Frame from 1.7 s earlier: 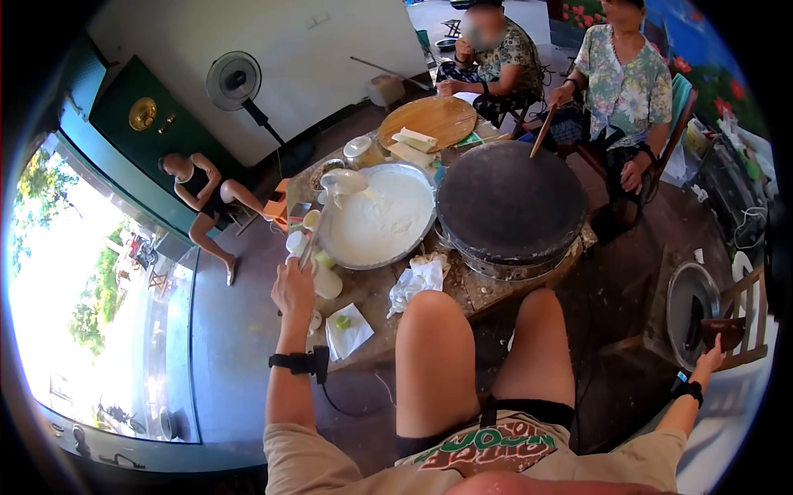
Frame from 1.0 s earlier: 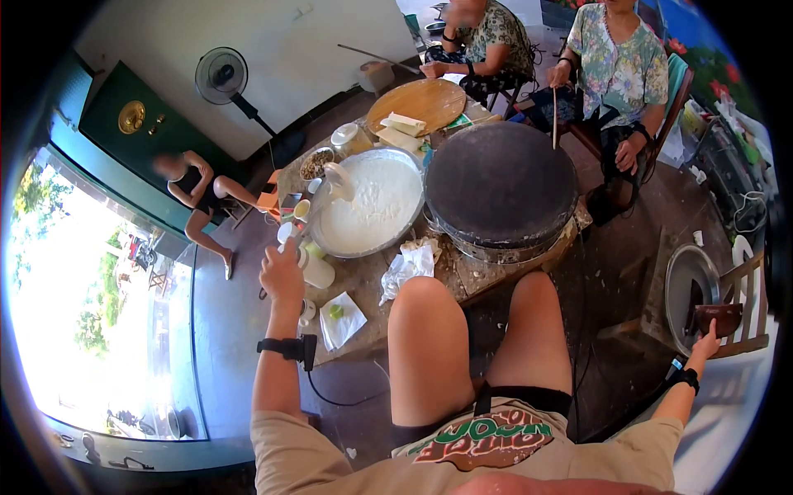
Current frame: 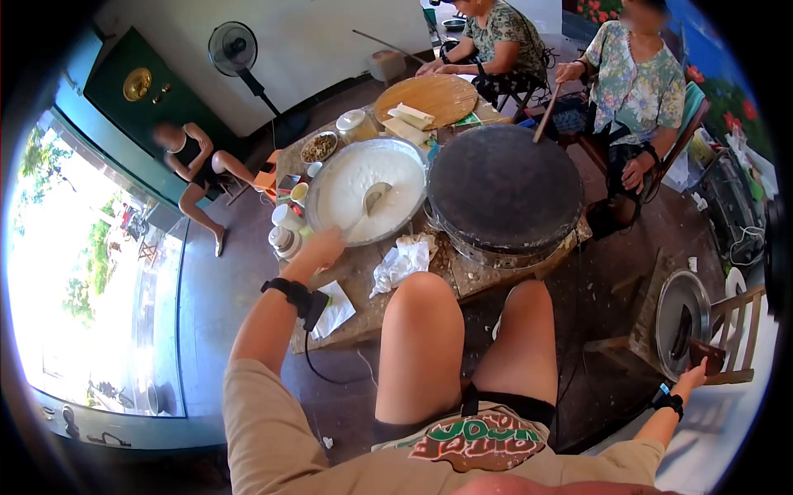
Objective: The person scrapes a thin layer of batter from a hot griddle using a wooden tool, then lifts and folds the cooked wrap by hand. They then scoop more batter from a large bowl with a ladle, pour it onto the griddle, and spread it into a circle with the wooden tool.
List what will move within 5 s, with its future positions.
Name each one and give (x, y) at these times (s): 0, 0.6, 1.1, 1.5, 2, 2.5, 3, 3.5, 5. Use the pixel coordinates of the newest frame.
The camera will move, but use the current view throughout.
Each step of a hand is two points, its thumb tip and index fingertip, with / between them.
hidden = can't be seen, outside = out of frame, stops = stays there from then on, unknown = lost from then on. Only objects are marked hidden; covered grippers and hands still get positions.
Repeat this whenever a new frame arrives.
long-handled metal ladle: (365, 213) (358, 228) (345, 230) (335, 224) (326, 212) (337, 187) (323, 178) (313, 189) (284, 184)
dark brown wooden batter spreader: (706, 356) (687, 247) (375, 186) (373, 190) (382, 194) (381, 184) (379, 179) (386, 151) (345, 180)
left hand: (342, 244)/(337, 247) (349, 255)/(345, 259) (336, 268)/(336, 271) (328, 266)/(332, 265) (325, 242)/(322, 244) (339, 212)/(333, 215) (321, 201)/(314, 208) (305, 217)/(299, 220) (277, 194)/(268, 205)
right hand: (706, 353)/(704, 361) (691, 269)/(697, 248) (377, 182)/(383, 165) (374, 182)/(380, 178) (388, 189)/(388, 194) (383, 189)/(388, 194) (384, 183)/(387, 184) (393, 141)/(393, 146) (374, 178)/(353, 175)

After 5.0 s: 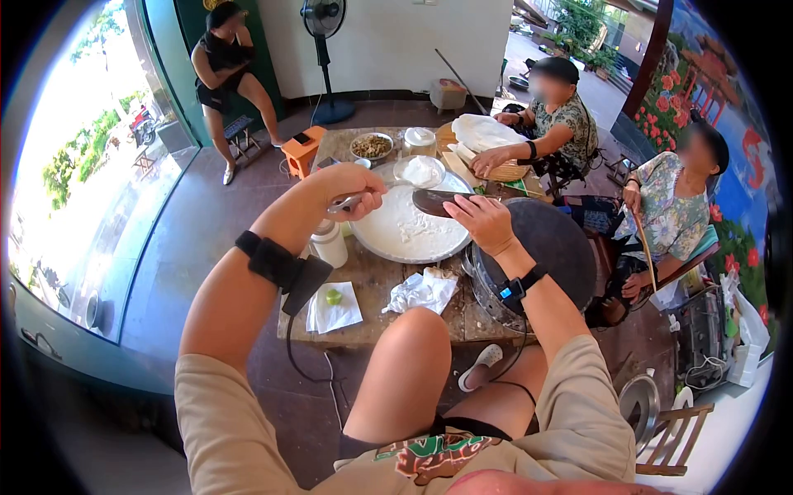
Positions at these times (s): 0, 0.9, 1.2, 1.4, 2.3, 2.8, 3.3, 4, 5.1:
long-handled metal ladle: (399, 182) (395, 179) (400, 181) (400, 181) (383, 204) (383, 215) (390, 213) (403, 227) (486, 198)
dark brown wooden batter spreader: (439, 203) (468, 205) (472, 206) (463, 210) (472, 201) (463, 184) (461, 219) (552, 271) (600, 353)
left hand: (384, 187)/(374, 195) (348, 191)/(354, 192) (344, 192)/(357, 191) (349, 192)/(361, 191) (361, 224)/(359, 224) (358, 235)/(354, 241) (358, 233)/(361, 232) (377, 247)/(377, 254) (440, 209)/(443, 211)
right hand: (465, 215)/(450, 203) (477, 196)/(472, 194) (470, 192)/(465, 191) (464, 197)/(458, 196) (480, 192)/(482, 186) (472, 175)/(475, 168) (473, 211)/(477, 205) (568, 277)/(558, 280) (606, 364)/(604, 357)

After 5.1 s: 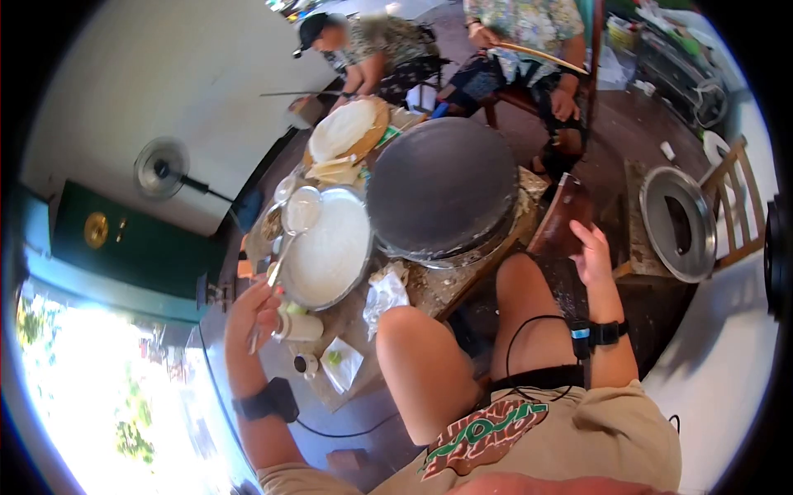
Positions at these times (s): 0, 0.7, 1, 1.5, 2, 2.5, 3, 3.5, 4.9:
long-handled metal ladle: (292, 235) (465, 156) (465, 178) (465, 178) (463, 170) (460, 157) (455, 145) (446, 132) (419, 124)
dark brown wooden batter spreader: (561, 218) (534, 210) (513, 214) (503, 216) (497, 211) (497, 207) (491, 188) (486, 165) (457, 136)
left hand: (266, 286)/(272, 282) (397, 226)/(409, 203) (412, 242)/(423, 219) (416, 239)/(427, 217) (415, 231)/(425, 207) (415, 213)/(424, 190) (416, 195)/(424, 176) (416, 181)/(424, 165) (416, 171)/(422, 160)
right hand: (576, 224)/(572, 216) (544, 209)/(543, 203) (517, 217)/(519, 211) (507, 220)/(511, 218) (499, 215)/(513, 212) (498, 209)/(512, 212) (492, 186)/(508, 190) (490, 165)/(510, 168) (462, 134)/(493, 120)

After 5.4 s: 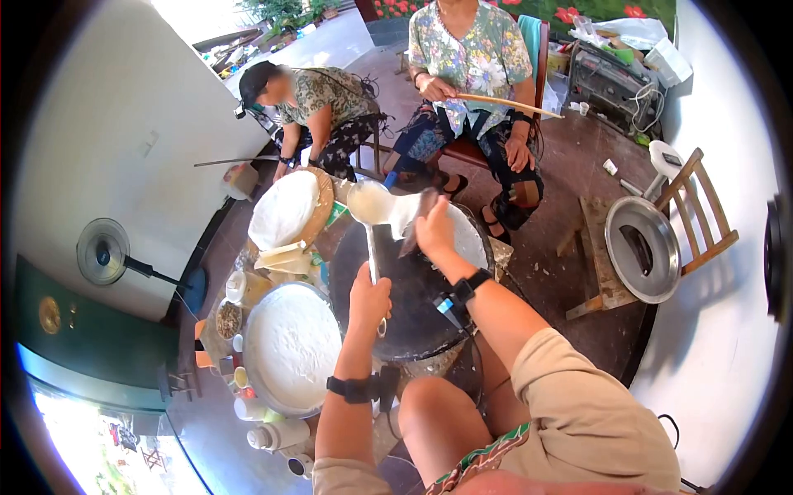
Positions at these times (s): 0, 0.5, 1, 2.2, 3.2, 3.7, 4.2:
long-handled metal ladle: (369, 228) (357, 238) (347, 248) (298, 240) (312, 284) (272, 338) (297, 379)
dark brown wooden batter spreader: (418, 222) (421, 218) (402, 223) (391, 226) (390, 220) (378, 220) (361, 225)
left hand: (384, 284)/(385, 266) (379, 304)/(359, 278) (375, 330)/(353, 299) (343, 367)/(314, 324) (293, 398)/(309, 361) (277, 439)/(285, 407) (309, 426)/(310, 413)
right hand: (421, 217)/(444, 196) (421, 216)/(443, 194) (403, 218)/(419, 195) (393, 216)/(399, 194) (390, 210)/(395, 190) (378, 211)/(371, 198) (368, 218)/(361, 209)

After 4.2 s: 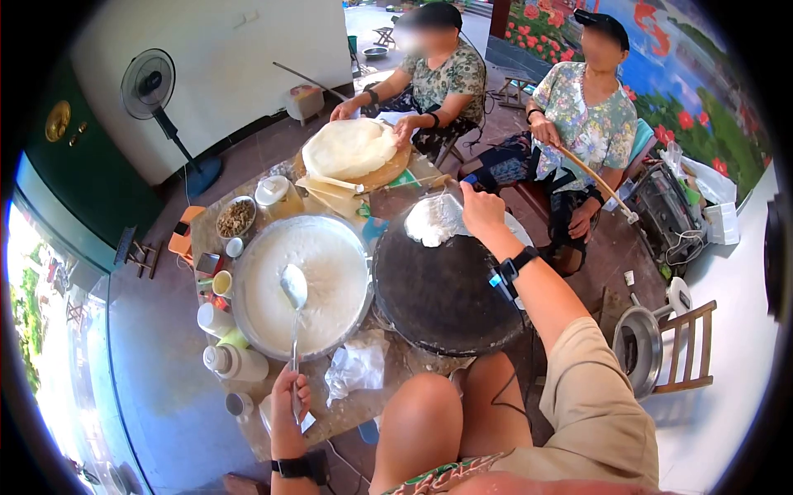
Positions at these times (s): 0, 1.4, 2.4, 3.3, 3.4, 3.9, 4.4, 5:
dark brown wooden batter spreader: (456, 204) (411, 228) (407, 258) (433, 306) (439, 306) (446, 313) (469, 310) (482, 302)
left hand: (293, 373)/(298, 358) (433, 425)/(453, 430) (437, 428)/(457, 433) (443, 435)/(462, 438) (442, 436)/(461, 438) (441, 439)/(460, 441) (443, 441)/(461, 442) (454, 439)/(469, 441)
right hand: (467, 202)/(464, 190) (432, 228)/(425, 218) (434, 257)/(424, 251) (464, 293)/(451, 291) (468, 288)/(454, 287) (473, 297)/(460, 295) (491, 294)/(476, 294) (499, 282)/(485, 283)

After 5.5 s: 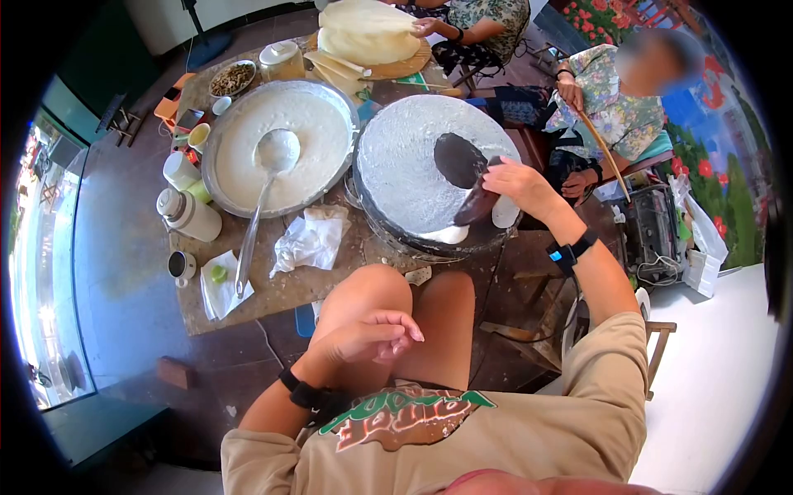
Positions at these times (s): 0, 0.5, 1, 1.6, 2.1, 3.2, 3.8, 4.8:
dark brown wooden batter spreader: (478, 198) (484, 196) (489, 197) (486, 213) (510, 197) (486, 164) (470, 127) (432, 155)
left hand: (403, 331)/(417, 338) (401, 322)/(416, 334) (400, 317)/(417, 330) (394, 315)/(414, 327) (396, 314)/(414, 326) (363, 321)/(388, 328) (354, 310)/(382, 319) (352, 307)/(389, 314)
right hand: (496, 189)/(486, 185) (498, 188)/(489, 184) (502, 187)/(496, 184) (498, 196)/(498, 194) (510, 180)/(512, 177) (492, 150)/(501, 155) (475, 127)/(482, 124) (460, 141)/(454, 137)

